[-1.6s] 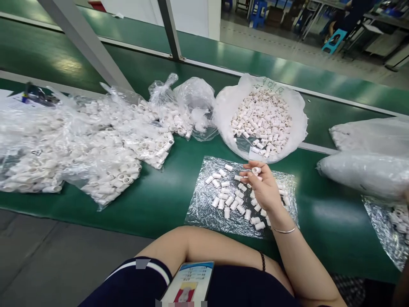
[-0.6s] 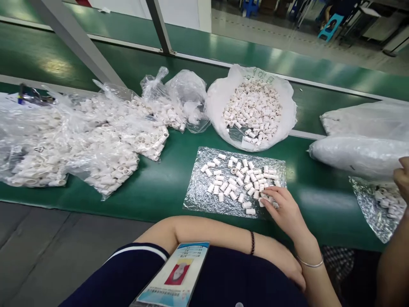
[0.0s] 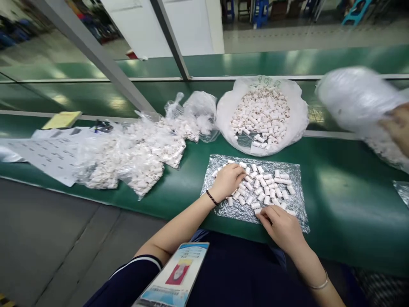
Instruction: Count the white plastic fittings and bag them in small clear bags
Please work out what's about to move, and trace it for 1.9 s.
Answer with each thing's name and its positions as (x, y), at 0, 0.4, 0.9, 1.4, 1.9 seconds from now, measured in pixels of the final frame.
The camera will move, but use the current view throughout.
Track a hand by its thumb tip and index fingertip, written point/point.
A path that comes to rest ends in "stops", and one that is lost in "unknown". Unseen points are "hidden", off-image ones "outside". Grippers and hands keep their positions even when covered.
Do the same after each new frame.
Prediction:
small clear plastic bag: (206, 127) (200, 122) (207, 141) (243, 111) (252, 110)
left hand: (243, 174)/(244, 176) (213, 130)/(218, 130) (192, 134)/(186, 125) (169, 107)/(166, 99) (169, 101)/(158, 94)
right hand: (259, 212)/(263, 218) (259, 215)/(259, 219) (256, 218)/(253, 224) (280, 142)/(280, 122) (329, 117)/(331, 114)

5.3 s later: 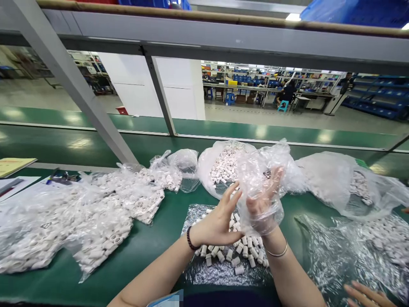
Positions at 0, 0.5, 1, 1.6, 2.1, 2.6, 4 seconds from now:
small clear plastic bag: (262, 189) (264, 202) (265, 221) (277, 221) (280, 218) (280, 214) (116, 262)
left hand: (246, 230)/(241, 189) (225, 235)/(219, 184) (223, 190)/(229, 190) (215, 194)/(213, 198) (214, 193)/(213, 203) (257, 262)/(268, 232) (82, 283)/(90, 248)

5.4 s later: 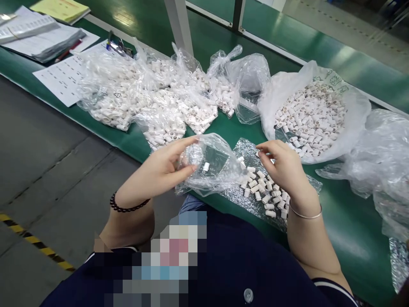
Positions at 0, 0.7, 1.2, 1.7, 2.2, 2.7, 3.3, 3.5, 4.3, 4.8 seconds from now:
small clear plastic bag: (211, 165) (222, 163) (222, 161) (226, 163) (225, 162) (227, 164) (218, 158) (215, 156) (228, 163) (215, 156)
left hand: (198, 165)/(203, 137) (215, 173)/(219, 134) (213, 171)/(211, 131) (218, 175)/(220, 135) (216, 172)/(216, 131) (217, 177)/(218, 135) (213, 167)/(207, 123) (211, 164)/(202, 119) (218, 177)/(221, 134) (210, 166)/(200, 122)
right hand: (257, 154)/(251, 150) (258, 164)/(257, 152) (265, 161)/(257, 154) (268, 157)/(260, 153) (274, 159)/(268, 152) (270, 168)/(265, 165) (269, 166)/(264, 164) (262, 173)/(256, 169) (252, 178)/(247, 166) (247, 183)/(237, 182)

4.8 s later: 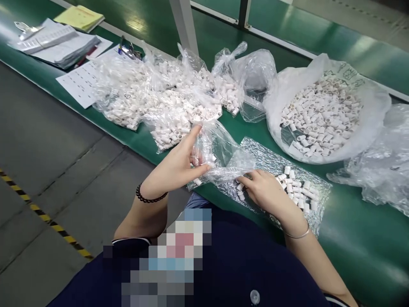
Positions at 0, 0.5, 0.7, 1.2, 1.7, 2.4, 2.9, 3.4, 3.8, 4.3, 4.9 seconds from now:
small clear plastic bag: (219, 154) (221, 157) (225, 158) (224, 159) (223, 158) (233, 164) (223, 158) (227, 162) (227, 164) (227, 162) (233, 164)
white plastic fitting: hidden hidden hidden hidden hidden hidden hidden (244, 191) (230, 165) hidden hidden
left hand: (214, 164)/(204, 121) (218, 168)/(208, 124) (221, 171)/(213, 125) (220, 172)/(213, 128) (218, 169)/(211, 125) (222, 177)/(223, 134) (217, 170)/(211, 125) (217, 175)/(216, 130) (223, 180)/(222, 135) (218, 177)/(215, 130) (224, 181)/(224, 133)

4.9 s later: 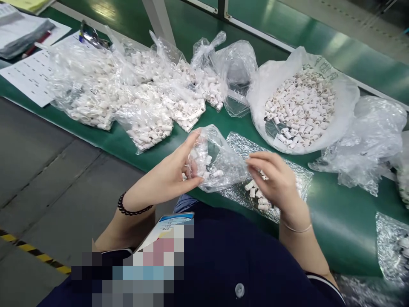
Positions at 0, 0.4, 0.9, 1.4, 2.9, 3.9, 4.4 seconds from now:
white plastic fitting: hidden (263, 171) (243, 174) hidden hidden hidden hidden
white plastic fitting: hidden hidden hidden hidden hidden (250, 184) (252, 166)
left hand: (207, 178)/(204, 128) (206, 176)/(203, 128) (209, 179)/(208, 131) (206, 177)/(207, 129) (206, 179)/(208, 133) (213, 175)/(215, 128) (215, 177)/(217, 132)
right hand: (252, 169)/(243, 163) (265, 171)/(260, 169) (250, 177)/(242, 166) (262, 180)/(254, 178) (252, 178)/(254, 178) (254, 191)/(247, 184) (246, 178)/(238, 169)

